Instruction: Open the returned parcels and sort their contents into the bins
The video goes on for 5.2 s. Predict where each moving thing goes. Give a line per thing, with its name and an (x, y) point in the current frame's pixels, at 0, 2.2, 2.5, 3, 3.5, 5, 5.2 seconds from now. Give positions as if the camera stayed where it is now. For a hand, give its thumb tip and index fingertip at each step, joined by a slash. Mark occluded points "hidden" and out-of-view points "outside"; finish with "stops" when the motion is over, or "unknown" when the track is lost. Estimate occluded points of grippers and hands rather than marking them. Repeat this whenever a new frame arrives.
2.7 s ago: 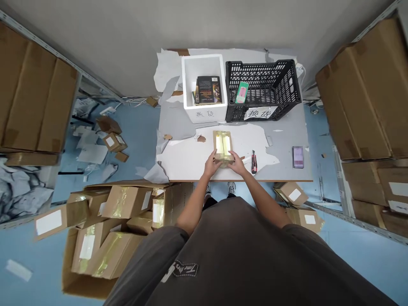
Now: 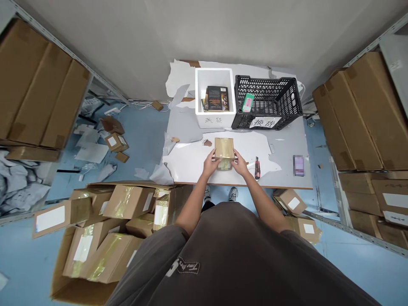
small taped cardboard parcel: (224, 152) (225, 161) (223, 162) (224, 161) (226, 161) (215, 160) (215, 159)
red and black utility knife: (258, 168) (247, 157) (231, 159) (224, 157) hidden (238, 173) (239, 175)
left hand: (220, 158)/(215, 148) (223, 169)/(213, 150) (222, 167)/(213, 151) (223, 165)/(215, 152) (224, 166)/(214, 152) (218, 173)/(221, 161) (218, 172)/(221, 159)
right hand: (230, 161)/(232, 148) (242, 150)/(246, 149) (226, 155)/(227, 155) (221, 163)/(222, 156) unknown

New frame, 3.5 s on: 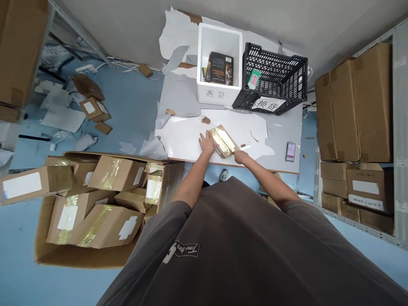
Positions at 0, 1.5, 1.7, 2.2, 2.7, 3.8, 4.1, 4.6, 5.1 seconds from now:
small taped cardboard parcel: (223, 141) (212, 139) (212, 138) (212, 139) (211, 141) (212, 142) (212, 141) (214, 141) (213, 134)
red and black utility knife: hidden (235, 153) (236, 155) (241, 152) (232, 146) (243, 142) (233, 147) (223, 124) (232, 132)
left hand: (221, 145)/(212, 130) (214, 152)/(218, 141) (214, 151)/(218, 138) (220, 144)/(219, 132) (219, 141)/(218, 133) (221, 145)/(219, 135) (218, 142)/(215, 132) (213, 149)/(214, 139) unknown

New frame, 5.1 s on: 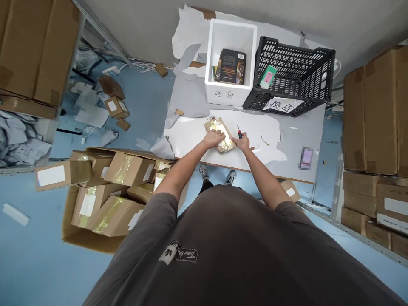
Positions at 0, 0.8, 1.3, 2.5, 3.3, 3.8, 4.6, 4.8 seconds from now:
red and black utility knife: (240, 134) (241, 144) (241, 147) (246, 149) (239, 136) (238, 137) (237, 136) (241, 139)
right hand: (230, 138)/(239, 136) (232, 138)/(237, 141) (231, 139)/(235, 143) (239, 142)/(241, 145) (238, 138)/(240, 135) stops

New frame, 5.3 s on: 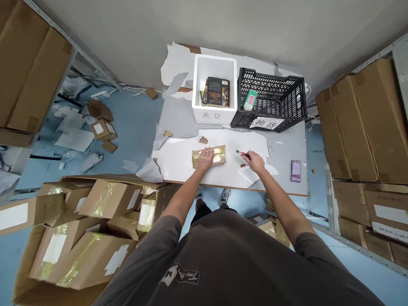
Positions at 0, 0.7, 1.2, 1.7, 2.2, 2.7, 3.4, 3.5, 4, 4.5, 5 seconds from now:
red and black utility knife: (245, 156) (242, 152) (231, 154) (234, 164) (226, 167) (216, 161) (207, 149) (207, 148) (211, 159) (224, 176) (221, 158)
left hand: (215, 153)/(215, 150) (216, 154)/(215, 150) (214, 172)/(210, 154) (209, 163)/(200, 153) (201, 163)/(205, 164) (195, 159)/(187, 148) (205, 169)/(198, 146) (206, 169)/(199, 146) (206, 169)/(198, 146) (207, 169)/(199, 146) (204, 172)/(211, 163)
right hand: (244, 155)/(246, 157) (238, 150)/(239, 153) (222, 155)/(230, 156) (224, 158)/(232, 161) (220, 160)/(225, 166) (209, 158)/(211, 160) (203, 147)/(205, 148) (202, 146)/(206, 147) (209, 167)/(212, 160) (217, 175)/(221, 177) (214, 162)/(221, 158)

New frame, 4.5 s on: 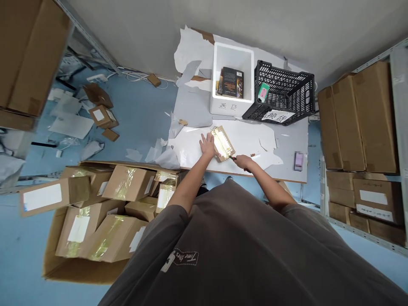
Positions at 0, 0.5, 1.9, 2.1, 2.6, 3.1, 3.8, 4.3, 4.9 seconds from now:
small taped cardboard parcel: (222, 144) (220, 142) (216, 145) (216, 144) (216, 149) (217, 149) (217, 151) (217, 150) (222, 152)
red and black utility knife: (239, 162) (235, 147) (251, 165) (245, 159) (241, 153) (241, 153) (254, 143) (242, 154) (240, 142)
left hand: (223, 156)/(214, 135) (220, 159)/(226, 151) (226, 151)/(225, 140) (226, 150)/(224, 138) (227, 150)/(223, 141) (226, 147)/(224, 142) (226, 149)/(224, 143) (228, 149)/(223, 143) (220, 151)/(216, 148)
right hand: (232, 162)/(236, 163) (228, 150)/(234, 146) (246, 158)/(246, 164) (244, 155)/(242, 160) (240, 155)/(240, 153) (239, 155)/(240, 153) (252, 146)/(251, 145) (237, 153)/(241, 156) (232, 144)/(237, 146)

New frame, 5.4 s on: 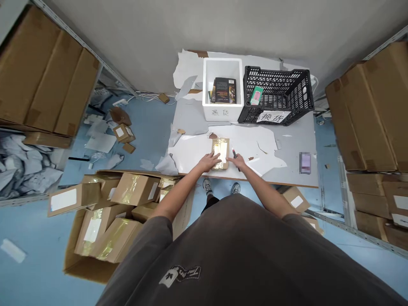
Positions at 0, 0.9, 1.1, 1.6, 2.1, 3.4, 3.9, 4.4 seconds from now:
small taped cardboard parcel: (220, 154) (211, 154) stops
red and black utility knife: (236, 150) (237, 157) (235, 157) (239, 160) (241, 166) (234, 156) (251, 153) (258, 157)
left hand: (214, 165)/(221, 161) (223, 164)/(222, 155) (222, 165)/(221, 154) (223, 167)/(222, 152) (222, 166)/(221, 155) (221, 156)/(222, 148) (222, 157)/(221, 149) (221, 156)/(218, 148)

